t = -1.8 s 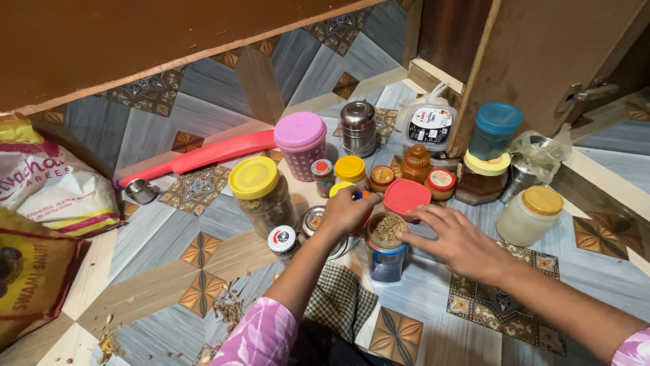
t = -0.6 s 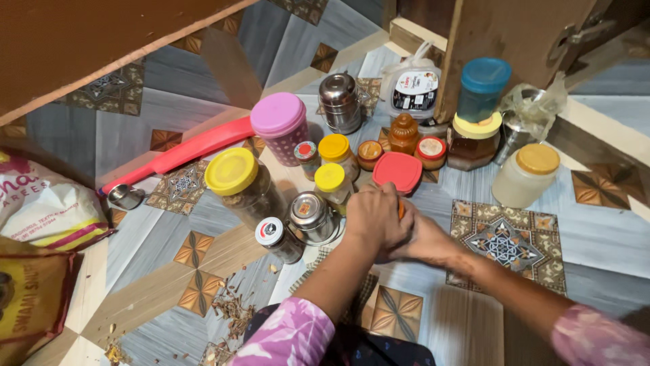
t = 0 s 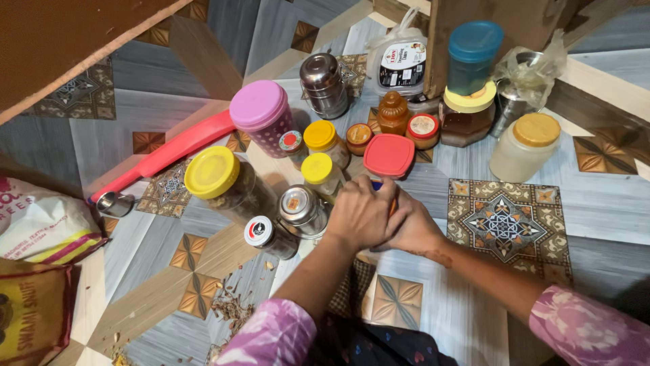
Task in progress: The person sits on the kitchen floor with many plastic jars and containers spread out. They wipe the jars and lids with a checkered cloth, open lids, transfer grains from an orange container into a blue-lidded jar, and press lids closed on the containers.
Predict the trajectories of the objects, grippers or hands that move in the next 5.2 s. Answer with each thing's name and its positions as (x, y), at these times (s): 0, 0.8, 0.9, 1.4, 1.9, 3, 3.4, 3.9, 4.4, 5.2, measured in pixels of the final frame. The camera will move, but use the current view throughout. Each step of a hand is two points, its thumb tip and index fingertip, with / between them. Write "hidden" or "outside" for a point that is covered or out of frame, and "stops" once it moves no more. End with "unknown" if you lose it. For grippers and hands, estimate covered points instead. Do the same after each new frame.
blue-labelled plastic jar: hidden (389, 246) (391, 244) (392, 240) (400, 249) (393, 258) (412, 228) (413, 235) stops
blue lid with orange rim: (382, 195) (387, 196) (387, 198) (388, 205) (396, 204) (398, 228) (414, 194) (410, 206) (410, 206) (411, 196)
checkered cloth: (352, 287) (352, 287) (352, 287) (352, 287) (352, 287) (352, 287) (336, 287) (349, 241) (441, 152) (414, 177)
left hand: (407, 208)/(382, 180) (410, 195)/(366, 185) (394, 174)/(359, 181) (403, 220)/(387, 180) (414, 217)/(382, 192) (410, 248)/(398, 211) (352, 271)/(314, 242) (358, 212)/(330, 191) (406, 119)/(409, 135) (432, 225)/(399, 178)
right hand: (370, 247)/(378, 186) (378, 243)/(373, 181) (370, 234)/(374, 187) (384, 243)/(374, 182) (397, 249)/(385, 201) (407, 260)/(398, 215) (441, 220)/(428, 178) (450, 170)/(446, 150) (462, 117)/(472, 77) (399, 156)/(407, 152)

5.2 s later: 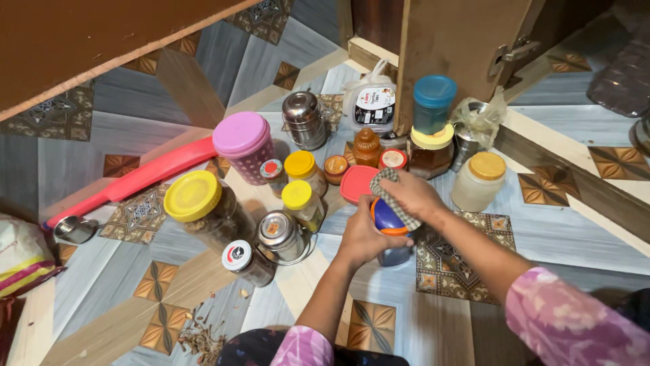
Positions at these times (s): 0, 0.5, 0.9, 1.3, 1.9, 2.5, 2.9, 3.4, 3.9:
blue-labelled plastic jar: (394, 251) (388, 252) (391, 250) (392, 257) (390, 250) (396, 244) (385, 243) (373, 241) (388, 250)
blue lid with orange rim: (391, 216) (382, 216) (389, 212) (386, 208) (382, 203) (393, 207) (396, 202) (354, 214) (357, 220)
checkered cloth: (394, 198) (382, 186) (435, 190) (405, 194) (408, 194) (436, 257) (446, 238) (418, 250) (413, 269)
left hand: (408, 245)/(378, 201) (405, 242)/(375, 202) (410, 242)/(379, 197) (403, 237)/(382, 195) (405, 240)/(377, 201) (413, 237)/(371, 200) (420, 207)/(395, 183) (362, 204)/(352, 205) (365, 207)/(357, 205)
right hand: (379, 181)/(385, 178) (383, 197)/(392, 177) (440, 182)/(453, 155) (374, 226)/(366, 205) (390, 237)/(374, 217) (424, 200)/(420, 204) (455, 179)/(458, 178) (378, 216)/(379, 204) (414, 233)/(416, 226)

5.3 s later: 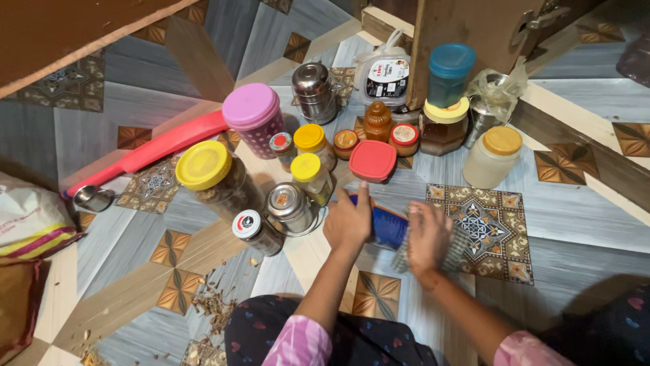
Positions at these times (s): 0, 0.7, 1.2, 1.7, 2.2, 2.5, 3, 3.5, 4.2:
blue-labelled plastic jar: (386, 226) (393, 218) (387, 226) (389, 229) (399, 216) (401, 219) (404, 225) hidden hidden
blue lid with orange rim: (356, 202) (361, 189) (360, 200) (361, 196) (374, 199) (383, 193) (372, 199) (375, 192) (393, 192)
checkered cloth: (447, 247) (448, 248) (425, 243) (425, 260) (429, 240) (428, 231) (441, 258) (432, 231) (413, 234)
left hand: (368, 188)/(347, 197) (373, 174)/(353, 173) (370, 191)/(358, 186) (375, 181)/(355, 186) (387, 193)/(373, 176) (398, 189)/(383, 176) (391, 189)/(368, 181) (391, 184)/(376, 179) (408, 192)/(391, 176)
right hand: (412, 206)/(412, 202) (417, 209)/(420, 202) (408, 197)/(408, 197) (415, 207)/(414, 207) (422, 196)/(421, 194) (408, 192)/(405, 190) (430, 207)/(430, 206) (403, 187)/(400, 185) (409, 176)/(411, 177)

